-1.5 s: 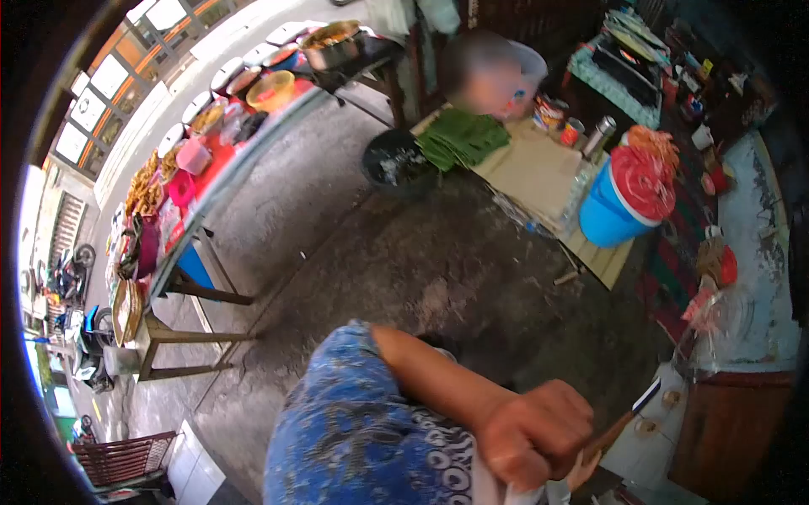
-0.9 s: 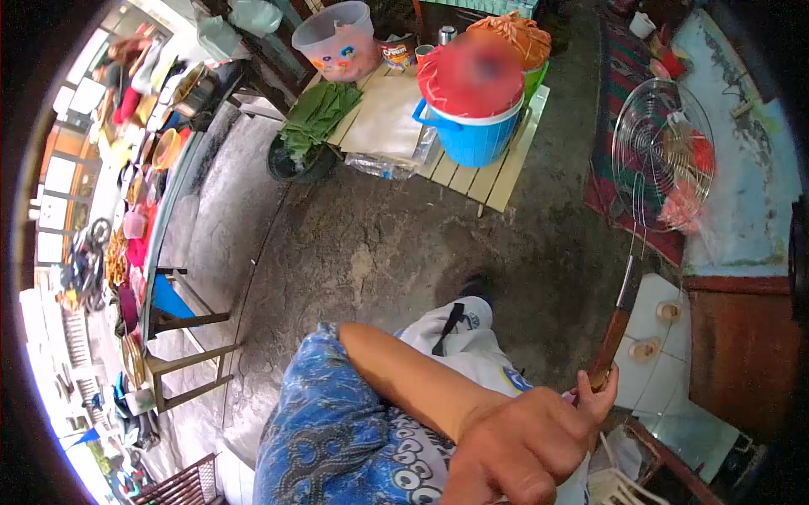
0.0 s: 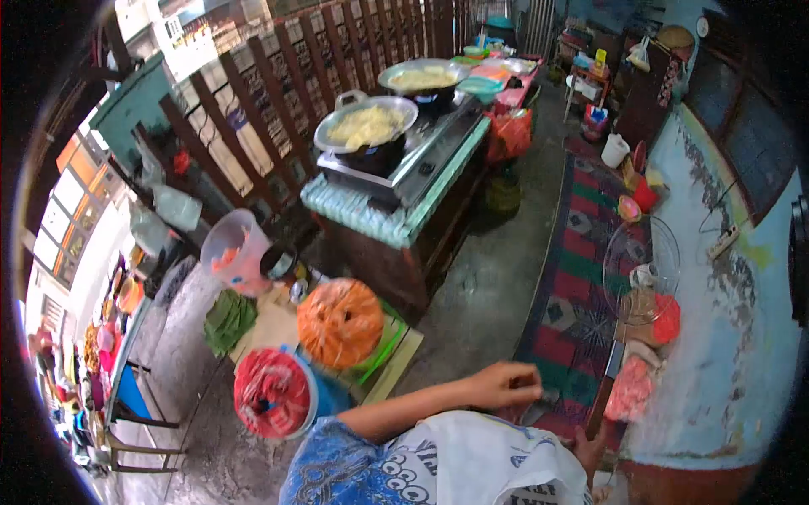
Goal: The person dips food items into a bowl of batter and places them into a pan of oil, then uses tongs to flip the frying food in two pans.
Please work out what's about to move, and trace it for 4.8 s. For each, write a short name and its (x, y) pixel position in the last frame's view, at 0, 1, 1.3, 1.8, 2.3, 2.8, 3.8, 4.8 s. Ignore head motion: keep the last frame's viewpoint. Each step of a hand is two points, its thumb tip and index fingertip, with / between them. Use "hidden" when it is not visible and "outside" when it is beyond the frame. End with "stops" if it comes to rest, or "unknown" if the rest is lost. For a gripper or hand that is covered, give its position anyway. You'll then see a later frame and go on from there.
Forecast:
wire skimmer with wooden handle: (629, 309) (589, 108) (575, 74) (540, 44) (504, 39) (485, 41) (467, 59) (472, 58)
left hand: (538, 391)/(535, 387) (573, 142)/(569, 145) (567, 119)/(563, 123) (558, 71)/(556, 74) (518, 56)/(516, 59) (467, 72)/(465, 75) (459, 55)/(462, 56) (457, 71)/(456, 75)
right hand: (573, 424)/(593, 416) (602, 167)/(608, 163) (596, 123)/(598, 119) (570, 80)/(568, 76) (536, 60)/(532, 58) (521, 59)/(516, 57) (498, 62)/(489, 60) (538, 59)/(536, 58)

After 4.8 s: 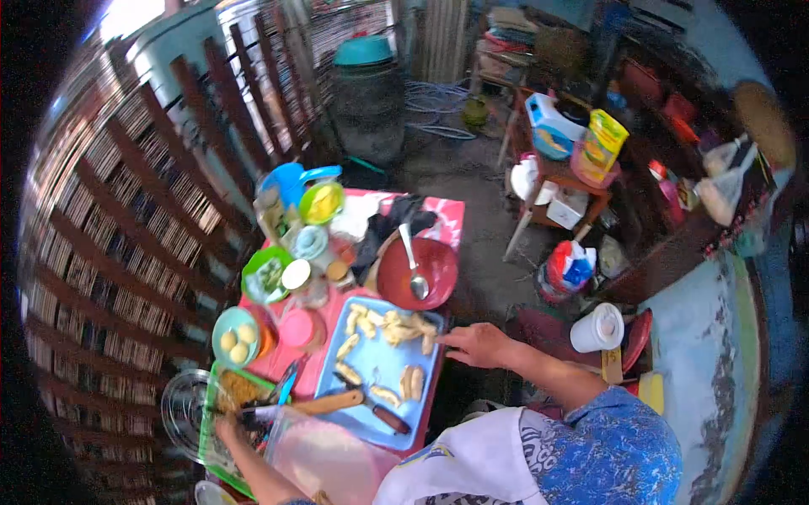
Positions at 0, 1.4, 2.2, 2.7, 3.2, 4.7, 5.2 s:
black and steel tongs: (247, 414) hidden hidden hidden hidden (246, 443) (246, 443)
left hand: (226, 402)/(232, 403) (528, 110)/(524, 112) (534, 105)/(532, 106) (598, 154)/(598, 157) (629, 324)/(624, 329) outside (385, 452)/(355, 435)

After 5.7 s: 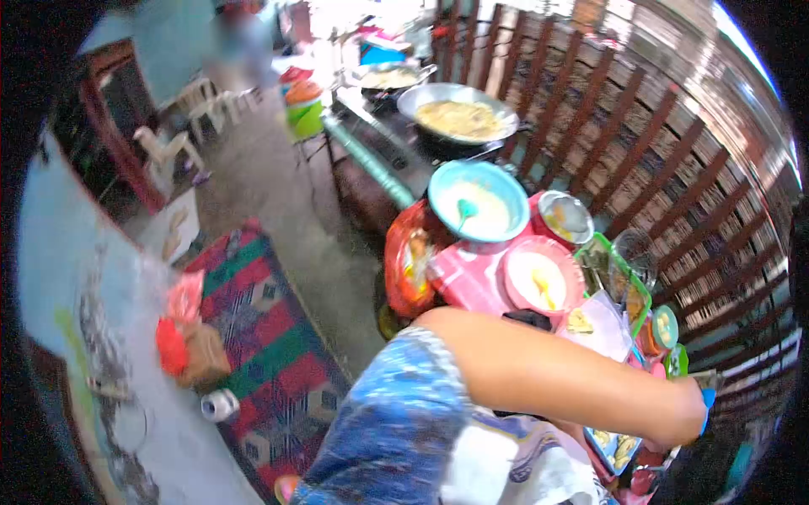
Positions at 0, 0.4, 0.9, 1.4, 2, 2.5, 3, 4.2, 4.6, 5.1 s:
blue plastic spatula: (637, 352) (637, 352) (637, 352) (637, 352) (637, 352) (637, 352) (630, 341) (672, 320) (619, 208) (467, 110)
left hand: (647, 435)/(653, 428) (520, 364)/(526, 349) (354, 396)/(348, 396) (373, 363)/(369, 366) (344, 386)/(341, 388) (344, 286)/(339, 290) (365, 329)/(363, 330) (373, 350)/(370, 353) (352, 327)/(352, 328) (282, 336)/(282, 340)
right hand: (527, 383)/(530, 365) (549, 390)/(556, 376) (597, 366)/(600, 358) (544, 341)/(544, 327) (539, 272)/(537, 264) (625, 322)/(626, 324) (639, 357)/(641, 345) (690, 344)/(692, 333) (627, 254)/(627, 247) (472, 136)/(468, 136)

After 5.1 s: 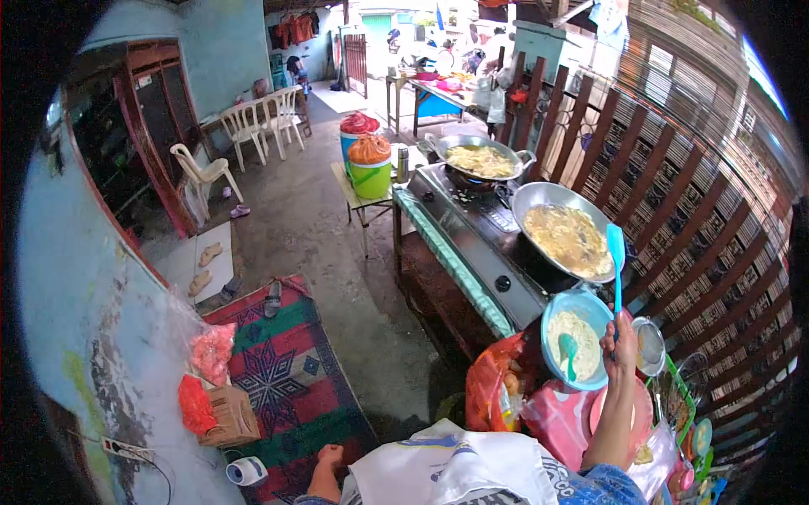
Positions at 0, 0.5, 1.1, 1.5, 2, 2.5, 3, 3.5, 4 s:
blue plastic spatula: (618, 271) (620, 239) (618, 218) (600, 218) (595, 227) (594, 215) (614, 249) (613, 235) (607, 236)
left hand: (344, 445)/(341, 447) (344, 418)/(342, 422) (357, 373)/(356, 376) (344, 328)/(344, 332) (333, 327)/(332, 332) (356, 323)/(355, 328) (363, 328)/(361, 332) stops
right hand: (620, 309)/(612, 304) (609, 259)/(606, 253) (605, 243)/(606, 239) (594, 245)/(598, 241) (590, 260)/(595, 259) (594, 246)/(600, 243) (614, 283)/(618, 276) (614, 274)/(618, 266) (610, 272)/(616, 263)

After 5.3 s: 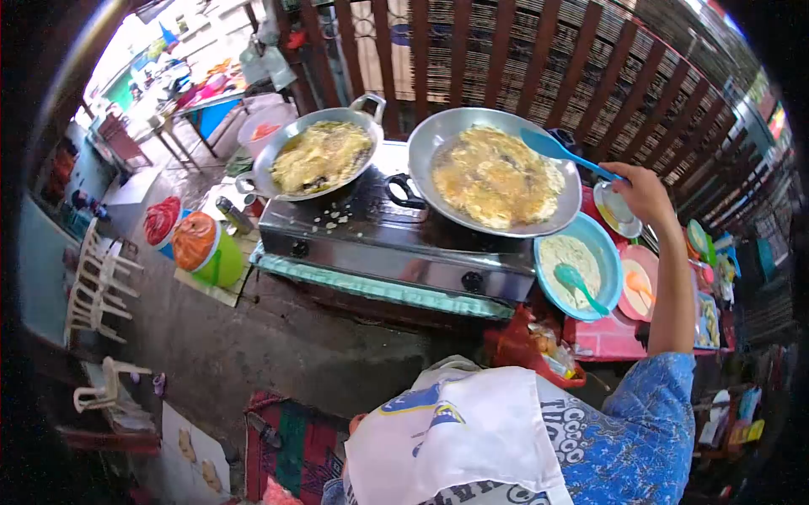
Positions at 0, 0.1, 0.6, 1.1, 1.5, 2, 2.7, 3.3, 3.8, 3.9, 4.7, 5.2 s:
blue plastic spatula: (569, 157) (576, 164) (577, 205) (576, 205) (569, 206) (567, 202) (561, 206) (568, 204) (587, 191) (585, 190) (570, 186) (571, 176)
right hand: (616, 180)/(605, 163) (625, 181)/(611, 163) (609, 190)/(605, 193) (602, 193)/(603, 194) (591, 189)/(593, 192) (584, 181)/(588, 185) (588, 189)/(584, 191) (596, 185)/(587, 186) (607, 171)/(610, 174) (607, 170)/(610, 174) (581, 178)/(583, 179) (585, 180)/(587, 179)

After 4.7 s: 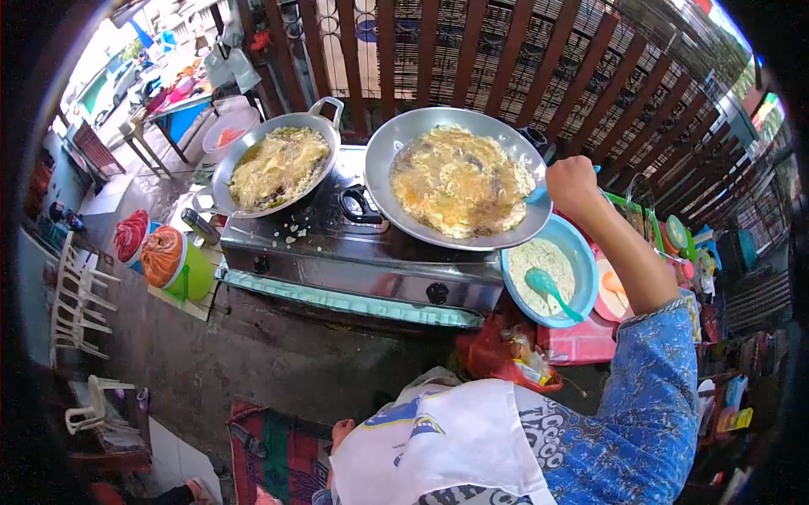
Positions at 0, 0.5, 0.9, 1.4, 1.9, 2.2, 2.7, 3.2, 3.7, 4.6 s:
blue plastic spatula: (541, 191) (543, 179) (549, 161) (523, 120) (489, 112) (467, 113) (469, 165) (490, 179) (535, 211) (537, 200)
left hand: (352, 418)/(349, 419) (350, 415)/(349, 416) (349, 415)/(348, 416) (346, 418)/(345, 421) (350, 433)/(348, 434) (353, 433)/(350, 434) (357, 434)/(354, 437) (348, 432)/(346, 433) unknown
right hand: (554, 183)/(555, 183) (558, 183)/(560, 182) (562, 160)/(563, 164) (541, 113)/(538, 118) (512, 100)/(501, 104) (496, 101)/(483, 104) (502, 152)/(488, 150) (526, 166)/(511, 165) (567, 194)/(569, 196) (559, 189)/(563, 193)

